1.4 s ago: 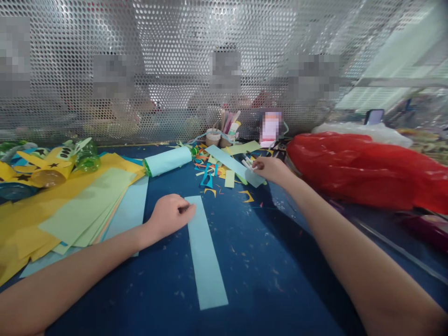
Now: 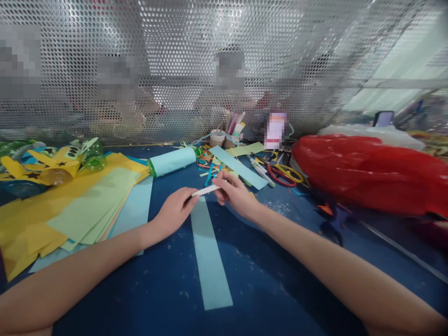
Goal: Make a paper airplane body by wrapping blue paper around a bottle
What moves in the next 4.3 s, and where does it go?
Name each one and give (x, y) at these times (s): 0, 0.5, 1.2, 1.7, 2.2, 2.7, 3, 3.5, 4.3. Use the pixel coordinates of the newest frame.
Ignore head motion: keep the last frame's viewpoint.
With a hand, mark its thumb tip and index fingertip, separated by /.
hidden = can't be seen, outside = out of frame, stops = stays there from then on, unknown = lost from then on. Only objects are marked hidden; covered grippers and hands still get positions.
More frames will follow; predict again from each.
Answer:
white marker pen: (205, 190) (216, 199) (213, 199) (220, 192) (210, 197) (207, 200) (207, 201) (211, 198) (218, 194)
left hand: (199, 195)/(201, 194) (203, 205)/(202, 211) (206, 205)/(202, 204) (225, 254)/(216, 223) (228, 254)/(207, 218) (225, 252)/(206, 217) (224, 252)/(206, 218) stops
right hand: (210, 179)/(220, 184) (201, 195)/(210, 199) (206, 189)/(214, 195) (209, 184)/(217, 191) (199, 192)/(208, 196) (197, 197)/(207, 200) (197, 197)/(205, 201) (201, 193)/(210, 196) (211, 190)/(218, 194)

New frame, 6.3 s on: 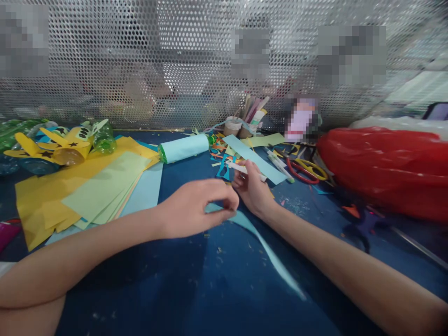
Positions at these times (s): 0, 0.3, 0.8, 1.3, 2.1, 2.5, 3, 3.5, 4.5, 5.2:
light blue paper strip: (255, 233) (221, 200) (228, 215) (228, 221) (225, 223) stops
white marker pen: (246, 171) (250, 174) (242, 174) (235, 180) (233, 182) (231, 183) (233, 180) (238, 179) (251, 170) (230, 179)
left hand: (232, 208)/(230, 212) (214, 186)/(208, 181) (210, 203)/(219, 198) (226, 219)/(222, 200) (223, 226)/(223, 206) (224, 227)/(224, 206) (224, 226)/(224, 207) (224, 227)/(223, 207) (226, 225)/(219, 201) (198, 185)/(203, 173)
right hand: (245, 158)/(241, 166) (244, 160)/(239, 165) (230, 170)/(234, 165) (226, 173)/(231, 179) (222, 176)/(232, 182) (220, 177)/(230, 183) (222, 175)/(232, 180) (229, 174)/(238, 179) (242, 160)/(254, 173) (229, 171)/(237, 178)

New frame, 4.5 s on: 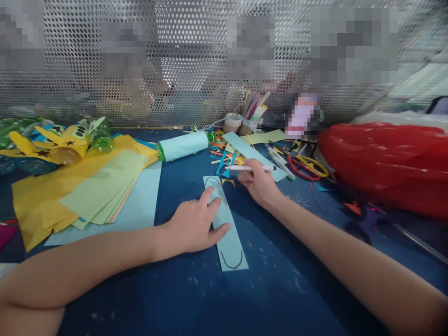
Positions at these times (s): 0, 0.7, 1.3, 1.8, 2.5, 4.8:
white marker pen: (251, 168) (229, 177) (222, 180) (216, 186) (206, 201) (315, 186)
left hand: (226, 224)/(218, 200) (197, 184)/(202, 172) (197, 174)/(199, 165) (180, 153)/(197, 156) (179, 153)/(195, 159) (195, 160)/(186, 187)
right hand: (241, 157)/(254, 171) (228, 169)/(236, 176) (222, 177)/(223, 180) (216, 187)/(209, 183) (204, 201)/(193, 199) (302, 159)/(308, 162)

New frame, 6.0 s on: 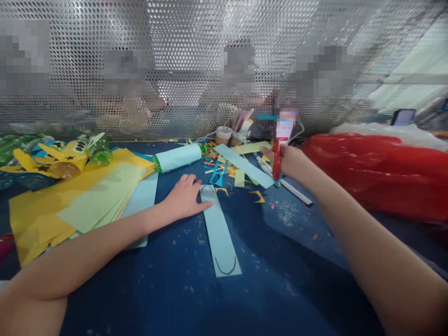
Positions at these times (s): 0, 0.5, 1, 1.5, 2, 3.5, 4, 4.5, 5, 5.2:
light blue paper strip: (219, 229) (211, 212) (195, 191) (196, 194) (197, 197) (193, 193) (186, 190) (177, 187) (193, 177) (180, 172)
red and yellow scissors: (277, 149) (276, 142) (231, 180) (226, 186) (226, 185) (229, 184) (229, 184) (229, 183) (228, 184) (229, 189)
left hand: (212, 202)/(203, 187) (207, 189)/(206, 178) (200, 162)/(198, 162) (201, 159)/(200, 164) (201, 161)/(198, 170) (199, 158)/(197, 166) (196, 156)/(194, 166) (190, 155)/(188, 155) (224, 197)/(217, 211) (209, 176)/(210, 174)
right hand: (257, 151)/(267, 158) (268, 129)/(256, 153) (222, 174)/(219, 189) (216, 182)/(225, 200) (215, 179)/(227, 198) (220, 177)/(235, 198) (220, 177)/(234, 199) (218, 177)/(235, 199) (215, 180)/(235, 199) (223, 182)/(232, 205)

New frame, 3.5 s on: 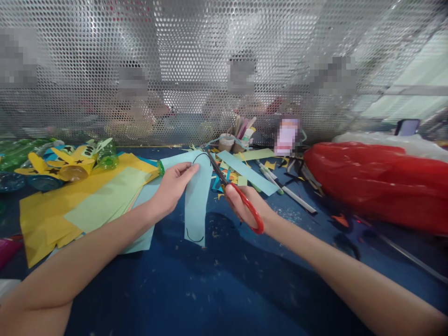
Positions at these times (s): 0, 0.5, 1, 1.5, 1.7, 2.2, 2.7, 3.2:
light blue paper strip: (197, 198) (190, 195) (181, 192) (197, 182) (185, 177) (160, 173) (155, 182) (175, 179)
red and yellow scissors: (232, 190) (232, 190) (232, 189) (232, 190) (233, 195) (230, 202) (227, 204) (224, 205)
left hand: (203, 164)/(201, 172) (200, 162)/(198, 172) (194, 162)/(193, 161) (227, 202)/(220, 216) (213, 182)/(213, 180) (198, 174)/(204, 185) (189, 165)/(199, 185) (200, 177)/(203, 193)
right hand: (223, 183)/(238, 204) (223, 183)/(237, 205) (221, 183)/(238, 205) (219, 186)/(238, 206) (226, 188)/(234, 211) (225, 191)/(230, 220) unknown

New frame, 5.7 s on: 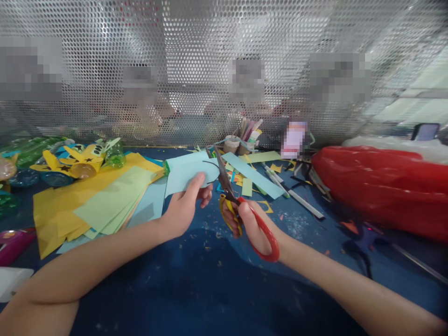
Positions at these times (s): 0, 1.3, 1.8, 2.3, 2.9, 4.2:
light blue paper strip: (186, 173) (187, 161) (186, 160) (182, 157) (186, 158) (192, 159)
left hand: (204, 172)/(208, 190) (196, 166)/(192, 182) (195, 164)/(193, 177) (197, 155)/(196, 161) (203, 164)/(201, 166) (207, 169)/(197, 148)
right hand: (240, 203)/(236, 224) (226, 195)/(241, 215) (225, 194)/(242, 217) (223, 194)/(242, 216) (226, 193)/(235, 224) unknown

